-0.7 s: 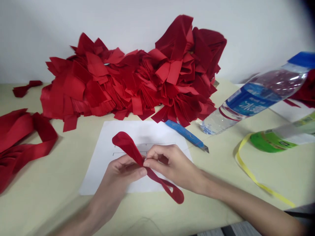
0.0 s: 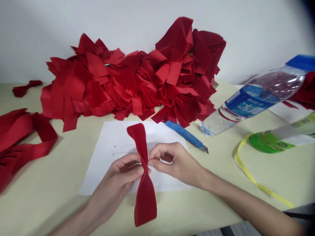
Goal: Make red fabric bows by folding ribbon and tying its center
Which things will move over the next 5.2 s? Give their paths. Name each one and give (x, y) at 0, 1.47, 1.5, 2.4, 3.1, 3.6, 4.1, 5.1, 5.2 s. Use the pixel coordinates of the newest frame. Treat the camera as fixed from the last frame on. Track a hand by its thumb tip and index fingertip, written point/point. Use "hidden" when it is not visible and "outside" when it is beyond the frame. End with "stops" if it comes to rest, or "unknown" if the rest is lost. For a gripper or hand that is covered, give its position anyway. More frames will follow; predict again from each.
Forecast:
red fabric bow: (145, 170) (144, 166) (144, 166) (140, 166) (144, 166) (139, 170) (138, 170) (134, 165) (134, 164)
blue utility knife: (187, 136) (187, 136) (187, 136) (187, 136) (187, 136) (179, 129) (197, 116) (166, 127) (159, 133)
left hand: (146, 166)/(149, 161) (144, 165)/(147, 156) (144, 164)/(146, 156) (142, 161)/(146, 154) (143, 162)/(142, 165) (143, 162)/(145, 165) (140, 162)/(143, 163) (137, 157)/(140, 156) (137, 155)/(139, 154)
right hand: (150, 162)/(151, 166) (146, 161)/(148, 164) (146, 161)/(148, 164) (149, 156)/(148, 156) (146, 163)/(148, 168) (176, 133)/(180, 129) (187, 120)/(191, 127) (168, 125)/(156, 120) (166, 137)/(155, 131)

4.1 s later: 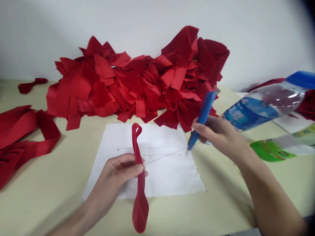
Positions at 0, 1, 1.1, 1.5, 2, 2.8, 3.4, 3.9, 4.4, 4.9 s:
red fabric bow: (141, 173) (137, 167) (137, 166) (134, 163) (133, 162) (133, 161) (124, 149) (137, 158) (144, 168) (145, 165)
blue utility knife: (201, 122) (173, 131) (166, 137) (167, 171) (175, 175) (157, 157) (157, 196) (183, 139) stops
left hand: (144, 164)/(146, 166) (140, 159)/(143, 158) (140, 158)/(142, 157) (138, 155)/(139, 153) (137, 155)/(137, 153) (137, 152)/(136, 154) (131, 147)/(130, 150) (139, 155)/(144, 151) (146, 164)/(150, 155) (145, 163)/(149, 154)
right hand: (190, 126)/(194, 132) (173, 130)/(161, 123) (171, 142)/(160, 135) (177, 179)/(181, 166) (159, 158)/(163, 159) (150, 165)/(149, 158) (158, 212)/(157, 204) (156, 152)/(158, 139) (151, 161)/(152, 168) (149, 164)/(151, 169)

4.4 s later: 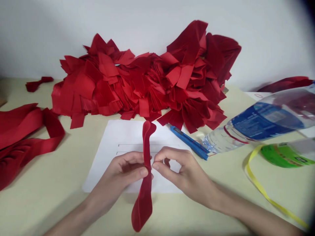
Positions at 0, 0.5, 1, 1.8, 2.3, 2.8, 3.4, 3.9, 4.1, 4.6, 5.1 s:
red fabric bow: (147, 170) (148, 167) (147, 167) (147, 165) (147, 164) (145, 165) (147, 176) (148, 147) (147, 147) (144, 147) (143, 145)
left hand: (149, 167)/(154, 157) (148, 165)/(152, 155) (148, 165)/(146, 159) (150, 166)/(149, 160) (149, 164)/(156, 160) (148, 161)/(151, 179) (152, 181)/(141, 191) (131, 153)/(131, 155) (126, 150)/(127, 148) (121, 149)/(121, 146) (113, 146)/(112, 144)
right hand: (155, 164)/(156, 171) (152, 166)/(154, 172) (152, 164)/(150, 170) (152, 162)/(151, 168) (151, 162)/(149, 167) (156, 161)/(153, 140) (158, 152)/(159, 152) (171, 135)/(169, 132) (170, 138)/(169, 136) (170, 140)/(172, 139) (171, 141)/(174, 139)

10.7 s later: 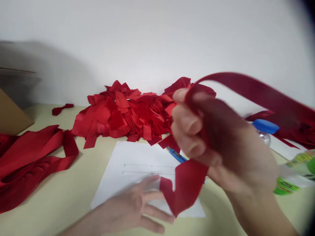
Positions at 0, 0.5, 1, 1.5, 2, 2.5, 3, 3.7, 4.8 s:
red ribbon strip: (202, 125) (163, 153) (151, 168) (149, 181) (147, 180) (147, 155) (148, 156) (150, 155) (151, 155)
left hand: (146, 199)/(165, 181) (110, 145)/(108, 141) (131, 156)/(129, 154) (150, 186)/(155, 178) (128, 165)/(134, 165) (122, 153)/(124, 155) (121, 158)/(119, 155) (122, 160)/(119, 156) (121, 161)/(118, 157)
right hand: (189, 98)/(182, 113) (215, 121)/(220, 133) (168, 165)/(172, 175) (148, 178)/(153, 189) (166, 192)/(161, 186) (174, 152)/(176, 155) (176, 150)/(177, 149) (179, 145)/(180, 149) (180, 145)/(183, 149)

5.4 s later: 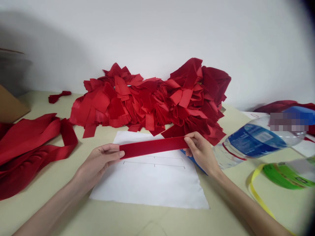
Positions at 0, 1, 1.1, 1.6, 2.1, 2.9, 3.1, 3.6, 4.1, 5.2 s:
red ribbon strip: (154, 147) (153, 147) (153, 148) (151, 158) (149, 168) (157, 179) (156, 179) (155, 180) (141, 183) (141, 182)
left hand: (124, 153)/(119, 148) (123, 150)/(118, 151) (122, 150)/(117, 151) (132, 162)/(127, 161) (131, 159)/(125, 164) (140, 180)/(145, 178) (139, 176)/(142, 177) (141, 176)/(141, 180) (134, 175)/(140, 184) (137, 175)/(138, 180)
right hand: (185, 136)/(186, 140) (186, 137)/(188, 143) (185, 139)/(188, 145) (175, 152)/(172, 148) (174, 162)/(172, 163) (180, 171)/(177, 173) (176, 172)/(173, 176) (171, 174)/(169, 176) (147, 176)/(145, 178) (148, 175)/(145, 174)

